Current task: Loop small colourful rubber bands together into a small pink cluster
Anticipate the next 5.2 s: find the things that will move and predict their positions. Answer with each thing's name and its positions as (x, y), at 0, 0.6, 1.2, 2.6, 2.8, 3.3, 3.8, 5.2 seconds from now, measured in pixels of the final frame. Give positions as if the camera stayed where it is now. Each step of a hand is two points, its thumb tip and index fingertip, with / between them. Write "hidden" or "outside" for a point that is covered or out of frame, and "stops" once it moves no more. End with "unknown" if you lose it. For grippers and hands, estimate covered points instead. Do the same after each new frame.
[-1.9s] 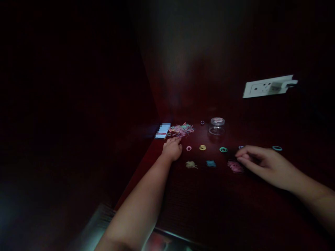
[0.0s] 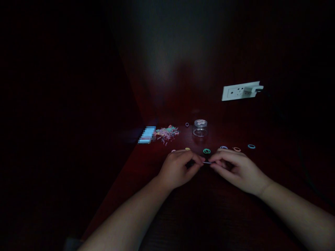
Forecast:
small purple rubber band: (207, 163) (207, 163) (207, 165) (206, 164) (207, 164) (207, 163) (208, 163) (247, 162)
left hand: (202, 163)/(201, 165) (202, 164)/(202, 163) (202, 167)/(205, 165) (204, 167)/(203, 167) (205, 167)/(203, 167) (205, 166)/(204, 167) (205, 166)/(203, 167) (192, 160)/(192, 161)
right hand: (212, 164)/(210, 165) (213, 164)/(212, 167) (212, 165)/(212, 170) (212, 163)/(211, 168) (212, 163)/(211, 168) (212, 164)/(211, 168) (213, 163)/(213, 167) (252, 164)/(250, 165)

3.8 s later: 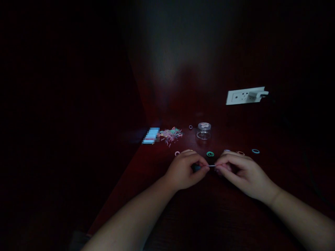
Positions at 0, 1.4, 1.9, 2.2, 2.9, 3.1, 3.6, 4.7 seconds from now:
small purple rubber band: (212, 166) (252, 166) hidden hidden hidden hidden hidden hidden
left hand: (209, 168)/(208, 169) (197, 162)/(196, 163) (196, 162)/(195, 163) (184, 152)/(184, 153) (165, 148)/(170, 146) (164, 149)/(170, 147) (165, 149)/(170, 149) (177, 143)/(178, 144)
right hand: (217, 166)/(217, 170) (256, 168)/(255, 169) (257, 168)/(253, 166) (255, 156)/(251, 157) unknown

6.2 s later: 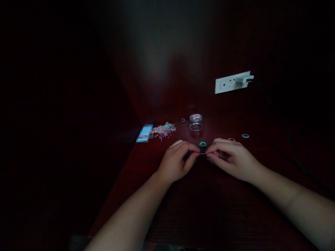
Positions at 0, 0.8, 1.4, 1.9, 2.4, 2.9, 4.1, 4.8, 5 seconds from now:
small purple rubber band: (203, 154) (204, 154) (204, 155) (217, 152) (216, 152) (217, 153) (214, 152) (201, 158) (202, 158)
left hand: (198, 155)/(200, 153) (201, 157)/(201, 157) (200, 157)/(201, 157) (194, 156)/(195, 156) (193, 155)/(194, 156) (193, 156)/(194, 156) (195, 163)/(196, 162) (198, 160)/(201, 160) (199, 161)/(201, 160)
right hand: (208, 154)/(208, 158) (209, 155)/(209, 158) (209, 156)/(208, 159) (220, 151)/(220, 153) (219, 151)/(221, 155) (220, 150)/(221, 154) (217, 152)/(219, 155) (207, 157)/(207, 161) (207, 157)/(207, 162)

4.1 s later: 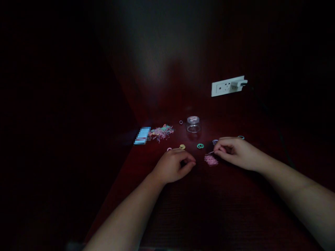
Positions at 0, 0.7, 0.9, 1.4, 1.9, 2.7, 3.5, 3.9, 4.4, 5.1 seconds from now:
small purple rubber band: (211, 153) (200, 159) (201, 159) (201, 160) (200, 160) (236, 152) hidden hidden hidden hidden
left hand: (194, 163)/(195, 163) (196, 161)/(199, 161) (198, 162)/(200, 160) (198, 162)/(199, 163) (195, 162)/(197, 164) (181, 152)/(180, 154) (154, 145)/(154, 141) (157, 147)/(158, 144) (160, 145)/(162, 141) (177, 143)/(176, 140)
right hand: (215, 153)/(217, 156) (206, 158)/(205, 162) (205, 158)/(205, 163) (205, 159)/(207, 164) (206, 159)/(209, 164) (240, 151)/(243, 153) (242, 139)/(241, 141) (233, 136)/(232, 140) (229, 138)/(228, 141) (201, 151)/(198, 146)

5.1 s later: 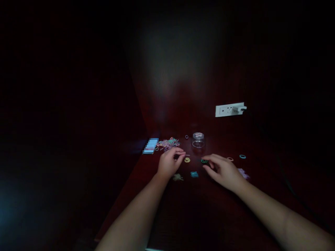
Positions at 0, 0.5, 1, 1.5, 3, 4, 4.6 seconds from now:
small purple rubber band: (187, 155) (200, 162) (203, 164) (203, 165) (211, 169) stops
left hand: (183, 155)/(183, 153) (197, 163)/(196, 159) (200, 166)/(200, 161) (199, 167)/(200, 161) (207, 171)/(208, 171) stops
right hand: (205, 165)/(202, 160) (202, 165)/(200, 164) (205, 168)/(204, 170) (207, 166)/(205, 168) (213, 169)/(210, 171) (213, 169)/(214, 172) (213, 169)/(215, 172)

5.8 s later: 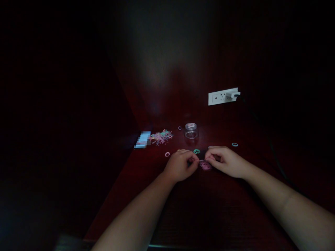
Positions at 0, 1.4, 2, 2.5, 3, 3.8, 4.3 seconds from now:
small purple rubber band: (202, 160) (202, 161) (203, 160) (203, 160) (230, 149) (233, 157) hidden
right hand: (206, 160)/(209, 164) (207, 161)/(209, 165) (207, 161)/(209, 165) (207, 160)/(210, 165) (233, 150)/(234, 153) (235, 160)/(236, 162) (231, 144)/(230, 147)

